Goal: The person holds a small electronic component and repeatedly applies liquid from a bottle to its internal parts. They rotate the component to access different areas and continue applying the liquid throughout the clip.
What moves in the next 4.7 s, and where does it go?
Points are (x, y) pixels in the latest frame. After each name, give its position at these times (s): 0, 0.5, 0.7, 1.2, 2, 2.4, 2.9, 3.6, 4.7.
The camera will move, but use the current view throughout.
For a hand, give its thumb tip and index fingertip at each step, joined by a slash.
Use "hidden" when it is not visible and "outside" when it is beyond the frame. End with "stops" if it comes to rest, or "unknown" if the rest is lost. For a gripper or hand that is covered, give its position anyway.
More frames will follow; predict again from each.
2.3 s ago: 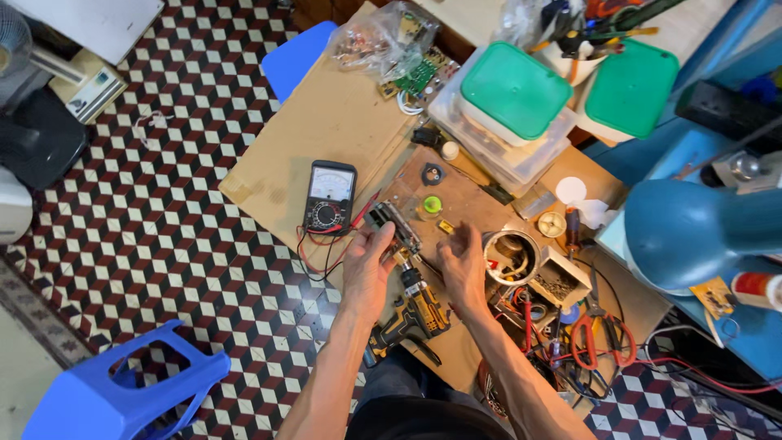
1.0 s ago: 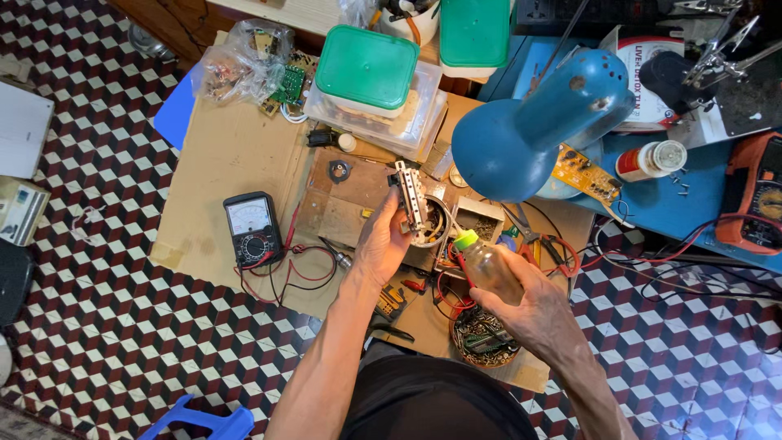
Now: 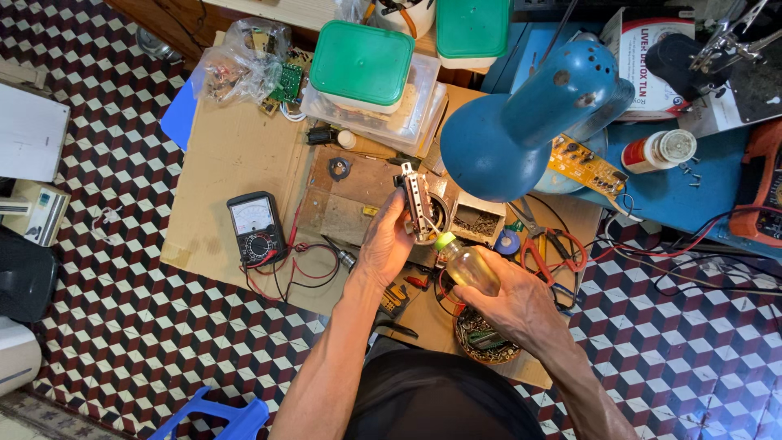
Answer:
clear squeeze bottle with green cap: (468, 265) (464, 269) (465, 269) (465, 270) (458, 271) (460, 272) (456, 270) (460, 279) (454, 280)
right hand: (458, 290)/(472, 255) (454, 295)/(467, 261) (454, 295)/(468, 261) (453, 296)/(466, 263) (447, 296)/(460, 261) (448, 294)/(459, 264) (445, 294)/(458, 258) (449, 304)/(464, 266) (446, 304)/(456, 269)

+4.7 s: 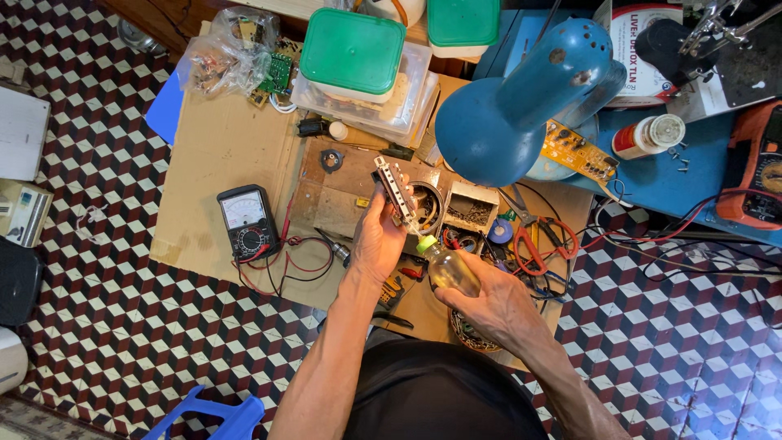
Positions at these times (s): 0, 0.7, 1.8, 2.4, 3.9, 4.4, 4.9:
clear squeeze bottle with green cap: (448, 268) (448, 266) (441, 251) stops
right hand: (440, 292)/(450, 257) (440, 292)/(448, 261) (429, 274)/(445, 242) (430, 278)/(444, 240) (429, 272)/(442, 244) (425, 266)/(440, 240) (428, 272)/(443, 240)

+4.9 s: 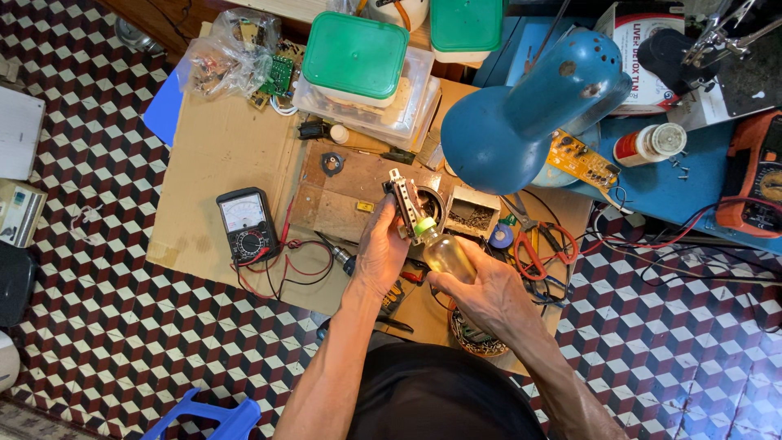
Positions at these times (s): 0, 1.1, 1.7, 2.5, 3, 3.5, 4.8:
clear squeeze bottle with green cap: (444, 252) (437, 245) (437, 243) (434, 243) (444, 248) (448, 269) (446, 269)
right hand: (431, 276)/(447, 244) (428, 268)/(439, 247) (428, 267)/(439, 244) (425, 265)/(437, 242) (433, 272)/(444, 241) (436, 293)/(450, 253) (437, 290)/(448, 259)

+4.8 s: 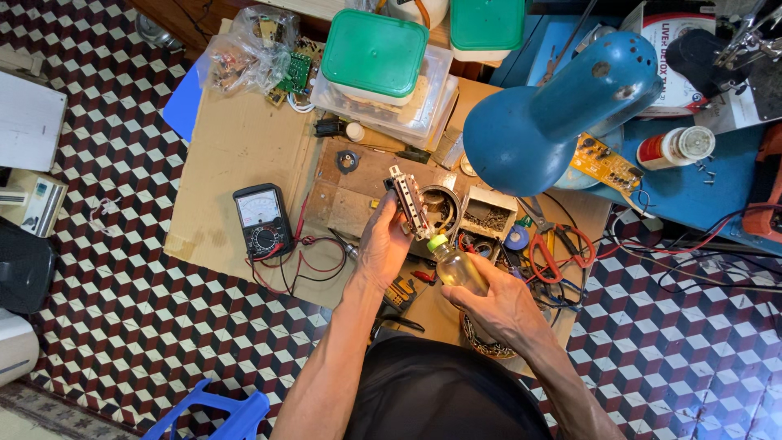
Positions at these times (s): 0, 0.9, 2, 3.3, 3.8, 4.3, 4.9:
small metal push-button switch assembly: (409, 203) (410, 204) (408, 207) (406, 212) (399, 215) (337, 229) (306, 260)
clear squeeze bottle with green cap: (457, 269) (454, 259) (450, 249) (446, 246) (462, 254) (444, 259) (386, 188)
left hand: (390, 195)/(406, 185) (391, 199)/(408, 188) (391, 201)/(409, 190) (390, 207)/(407, 196) (382, 208)/(396, 203) (349, 233)/(335, 216) (319, 268)/(298, 246)
right hand: (448, 290)/(458, 258) (444, 282)/(458, 249) (438, 273)/(455, 243) (433, 269)/(447, 244) (450, 282)/(464, 240) (421, 284)/(437, 246) (366, 190)/(377, 173)

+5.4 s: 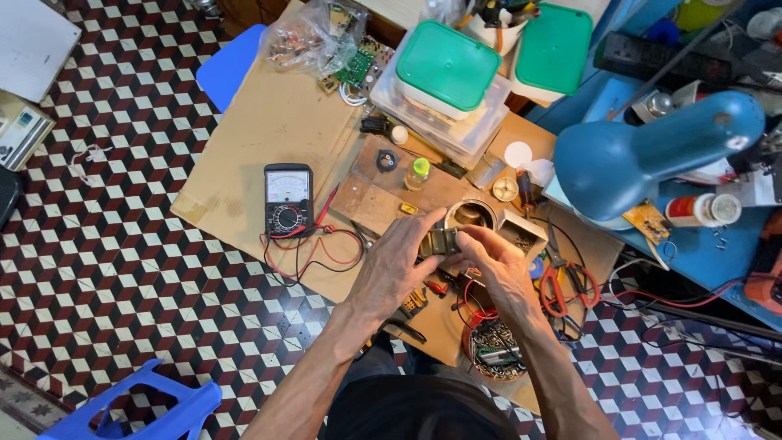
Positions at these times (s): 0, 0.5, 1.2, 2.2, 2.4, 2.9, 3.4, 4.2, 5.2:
small metal push-button switch assembly: (441, 241) (500, 249) (500, 239) (500, 244) (501, 242) (496, 242) (503, 242) (495, 238) (505, 234)
left hand: (439, 262)/(439, 209) (506, 267)/(499, 213) (476, 244)/(467, 232) (473, 245)/(465, 231) (482, 247)/(466, 228) (494, 247)/(462, 220) (484, 249)/(467, 227) (503, 254)/(462, 217) (511, 253)/(475, 209)
right hand: (465, 239)/(456, 234) (527, 247)/(518, 243) (537, 246)/(530, 242) (539, 249)/(531, 245) (539, 247)/(532, 246) (529, 256)/(527, 257) (540, 251)/(539, 255) (530, 255)/(531, 257) (540, 252)/(546, 254)

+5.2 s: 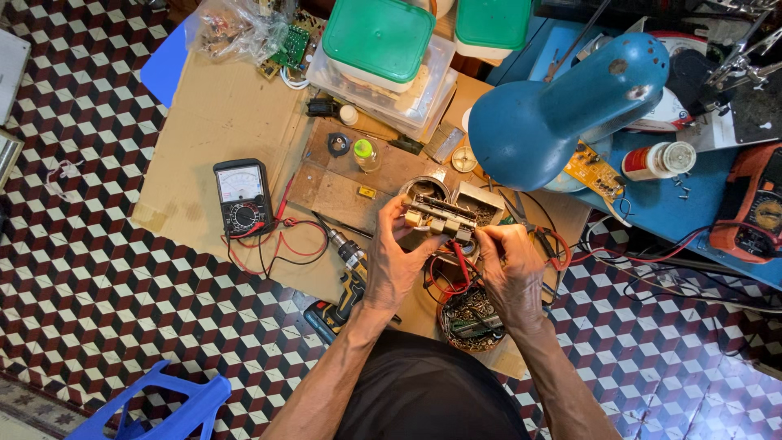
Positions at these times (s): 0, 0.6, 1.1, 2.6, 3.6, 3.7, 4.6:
small metal push-button switch assembly: (440, 218) (446, 210) (460, 198) (456, 214) (448, 218) (449, 218) (448, 211)
left hand: (447, 238)/(407, 196) (443, 229)/(411, 184) (459, 218)/(427, 170) (429, 199)/(424, 200) (424, 203)/(413, 214) (423, 204)/(413, 215) (422, 195)/(419, 199)
right hand: (478, 233)/(485, 233) (483, 232)/(488, 227) (494, 222)/(498, 218) (488, 221)/(483, 228) (480, 222)/(475, 228) (479, 223)/(474, 228) (478, 218)/(481, 220)

